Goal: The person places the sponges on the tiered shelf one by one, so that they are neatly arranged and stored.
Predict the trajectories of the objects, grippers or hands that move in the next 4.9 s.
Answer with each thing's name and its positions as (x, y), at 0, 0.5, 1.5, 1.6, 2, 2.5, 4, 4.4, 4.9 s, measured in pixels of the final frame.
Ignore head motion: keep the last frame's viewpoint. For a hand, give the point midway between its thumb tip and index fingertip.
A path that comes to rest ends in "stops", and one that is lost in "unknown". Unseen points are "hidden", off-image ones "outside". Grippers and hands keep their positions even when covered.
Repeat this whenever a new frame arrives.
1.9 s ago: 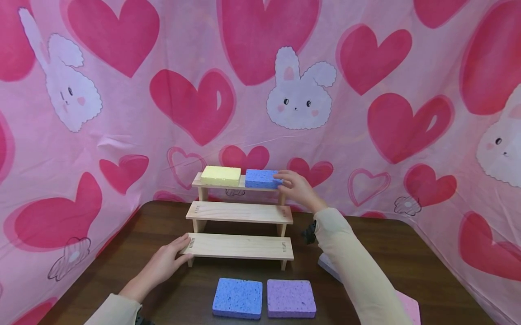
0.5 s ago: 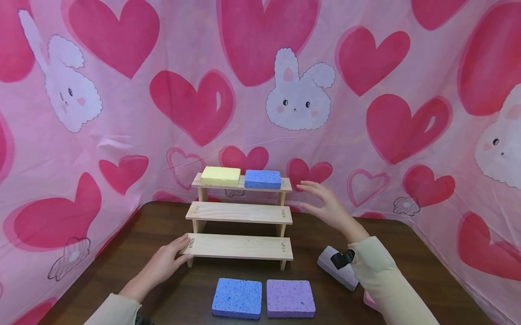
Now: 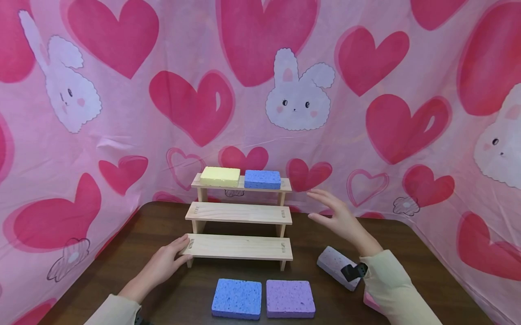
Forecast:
right hand: (308, 207) (317, 217) (332, 241) (333, 243) (336, 254) (339, 262) (343, 277) (342, 275) (342, 270)

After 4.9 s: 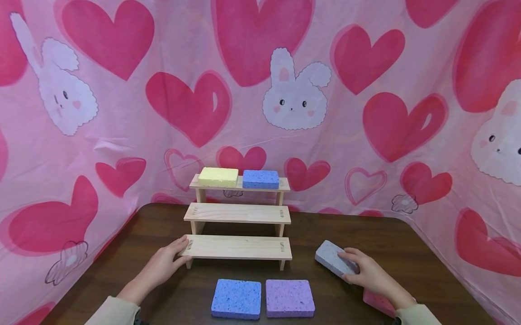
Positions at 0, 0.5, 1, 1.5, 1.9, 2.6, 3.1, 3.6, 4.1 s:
gray sponge: (337, 261) (336, 253) (332, 244) (327, 233) (320, 228) (303, 219) (292, 213) (278, 211) (262, 210)
right hand: (341, 268) (341, 261) (338, 252) (332, 241) (326, 235) (307, 227) (296, 220) (283, 218) (266, 217)

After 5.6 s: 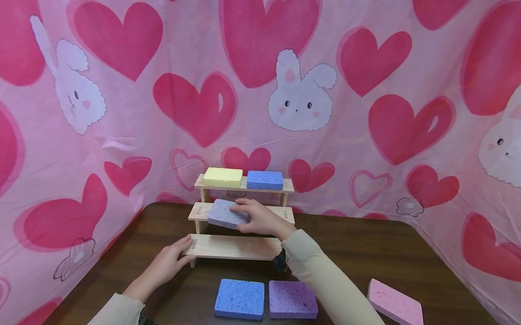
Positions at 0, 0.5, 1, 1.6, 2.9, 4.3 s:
right hand: (231, 220) (227, 218) (224, 217) (223, 214) (225, 214) (267, 218)

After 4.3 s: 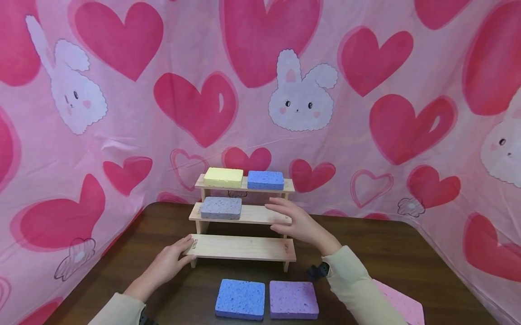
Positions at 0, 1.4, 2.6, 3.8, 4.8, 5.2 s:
right hand: (267, 218) (322, 235) (361, 271) (383, 300) (392, 305) (388, 299)

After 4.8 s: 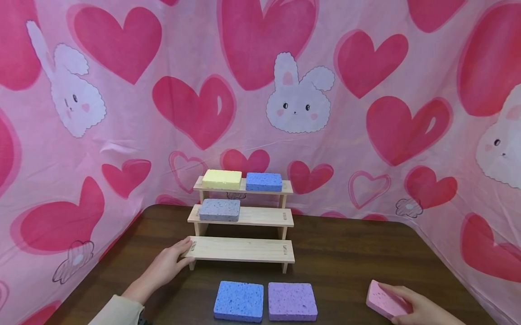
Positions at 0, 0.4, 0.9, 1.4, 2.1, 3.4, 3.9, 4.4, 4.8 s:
pink sponge: (392, 303) (388, 297) (380, 288) (372, 279) (354, 259) (324, 235) (312, 227) (300, 224) (292, 223)
right hand: (390, 305) (387, 299) (377, 288) (369, 278) (350, 259) (320, 235) (309, 229) (297, 227) (290, 227)

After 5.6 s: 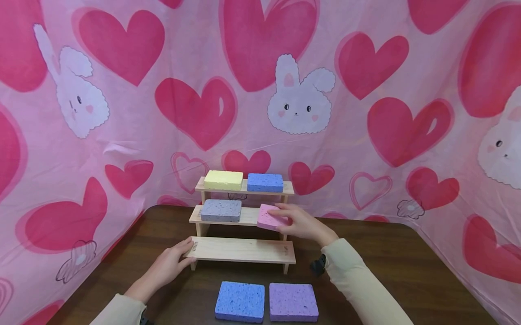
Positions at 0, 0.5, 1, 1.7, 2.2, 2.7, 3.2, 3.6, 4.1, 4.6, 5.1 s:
pink sponge: (275, 218) (270, 217) (268, 215) stops
right hand: (272, 222) (266, 221) (263, 222) (260, 220) (259, 219) (259, 220) (261, 218) (267, 216) (275, 220) (283, 232) (288, 248)

